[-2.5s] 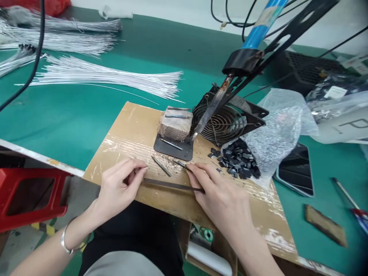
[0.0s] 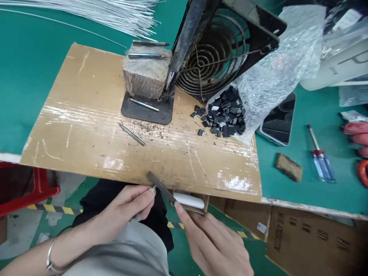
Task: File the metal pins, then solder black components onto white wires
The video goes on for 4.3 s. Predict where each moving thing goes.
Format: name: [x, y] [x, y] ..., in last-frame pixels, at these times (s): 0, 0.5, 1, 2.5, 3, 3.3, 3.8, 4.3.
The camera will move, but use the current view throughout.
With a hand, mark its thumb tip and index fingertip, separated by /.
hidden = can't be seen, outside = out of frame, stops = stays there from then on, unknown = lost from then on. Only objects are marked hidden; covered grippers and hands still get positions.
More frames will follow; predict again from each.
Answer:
flat metal file: [171, 199] [173, 189] [170, 197] [168, 197] [160, 191] [159, 191] stops
left hand: [156, 187]/[145, 216] [154, 188]/[143, 215] [148, 193]/[142, 221] [150, 186]/[139, 218] [148, 192]/[150, 207] [147, 191]/[150, 204] [151, 187]/[150, 199] [153, 189]/[146, 210]
right hand: [196, 217]/[182, 205] [190, 207]/[182, 194] [189, 212]/[179, 200] [185, 208]/[177, 195] [180, 207]/[163, 194] [179, 204]/[162, 197] [175, 205]/[159, 197] [178, 204]/[164, 195]

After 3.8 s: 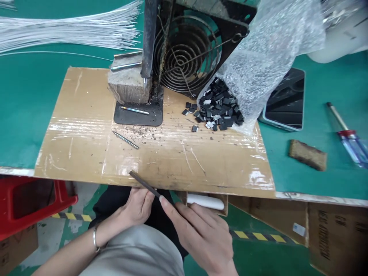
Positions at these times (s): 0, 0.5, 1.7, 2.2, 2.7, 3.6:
flat metal file: [156, 194] [157, 194] [175, 193] [170, 199] [164, 191] [162, 185]
small grey cloth scrap: hidden hidden [131, 234] [136, 229] [135, 228] [133, 226]
left hand: [151, 189]/[155, 202] [152, 191]/[150, 213] [149, 186]/[135, 214] [147, 188]/[142, 223] [147, 188]/[142, 221] [148, 185]/[137, 222]
right hand: [177, 206]/[160, 199] [179, 205]/[163, 196] [189, 206]/[184, 198] [187, 209]/[173, 201] [182, 207]/[167, 193] [182, 204]/[168, 194]

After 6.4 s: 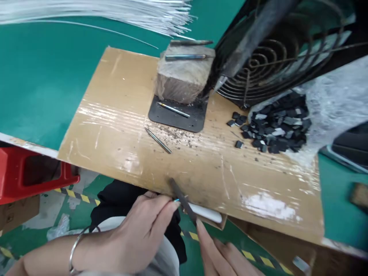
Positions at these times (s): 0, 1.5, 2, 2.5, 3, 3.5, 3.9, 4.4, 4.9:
flat metal file: [192, 215] [193, 216] [190, 205] [186, 193] [195, 215] [202, 204] [184, 191] [196, 216] [189, 201]
left hand: [171, 204]/[175, 224] [169, 202]/[158, 226] [178, 200]/[166, 226] [177, 198]/[164, 226] [171, 195]/[157, 227] [175, 191]/[159, 229] [173, 194]/[158, 228] [169, 200]/[161, 225] [174, 200]/[169, 224]
right hand: [202, 226]/[193, 212] [209, 230]/[201, 213] unknown

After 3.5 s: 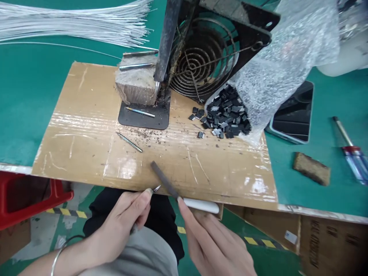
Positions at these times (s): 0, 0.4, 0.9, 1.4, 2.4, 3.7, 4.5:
flat metal file: [175, 194] [161, 185] [169, 205] [163, 194] [168, 206] [161, 183] [161, 187]
left hand: [150, 186]/[139, 225] [149, 189]/[138, 225] [148, 196]/[142, 221] [151, 195]/[149, 219] [151, 196]/[148, 219] [153, 193]/[139, 220] [151, 195]/[145, 219]
right hand: [192, 214]/[182, 198] [180, 211]/[167, 197] [187, 219]/[178, 203] [183, 215]/[173, 198] [185, 216]/[175, 199] [181, 209]/[176, 196] [180, 214]/[174, 199]

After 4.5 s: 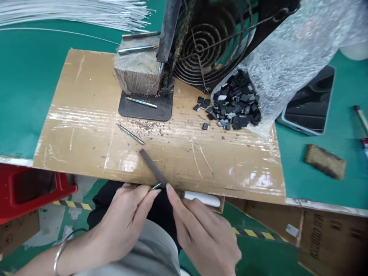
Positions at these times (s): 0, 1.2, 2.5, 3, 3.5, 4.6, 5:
flat metal file: [163, 180] [168, 191] [172, 189] [167, 181] [210, 151] [211, 155] [211, 155]
pointed metal pin: [156, 187] [156, 188] [157, 185] [156, 185] [151, 180] [159, 201] [209, 224]
small grey cloth scrap: hidden hidden hidden hidden hidden [158, 231] [210, 263]
left hand: [153, 188]/[146, 212] [153, 188]/[144, 212] [156, 184]/[137, 220] [152, 186]/[146, 209] [149, 187]/[137, 210] [165, 208]/[152, 230] [217, 228]/[192, 247]
right hand: [183, 207]/[177, 193] [186, 208]/[174, 189] [187, 208]/[176, 198] [185, 206]/[171, 197] [235, 168]/[230, 156] [195, 181]/[192, 178] [310, 250]/[271, 265]

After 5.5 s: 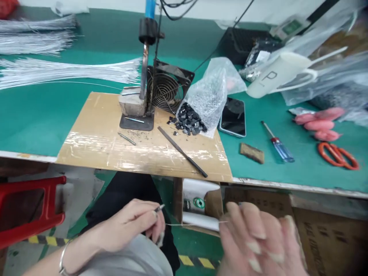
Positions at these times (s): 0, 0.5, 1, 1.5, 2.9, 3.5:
pointed metal pin: [159, 209] [137, 193] [135, 176] [134, 159] [99, 128] [102, 127]
thin solder wire: [210, 222] [162, 205] [169, 182] [163, 159] [189, 111] [190, 119]
small grey cloth scrap: [166, 229] [137, 223] [134, 207] [135, 187] [118, 145] [120, 146]
left hand: [160, 210]/[154, 248] [136, 195]/[135, 228] [133, 178]/[136, 209] [133, 160]/[137, 188] [107, 127]/[111, 147] [111, 126]/[111, 149]
right hand: [294, 222]/[269, 263] [169, 197]/[155, 206] [158, 179]/[155, 185] [140, 169]/[141, 173] [152, 101]/[154, 108] [147, 104]/[152, 107]

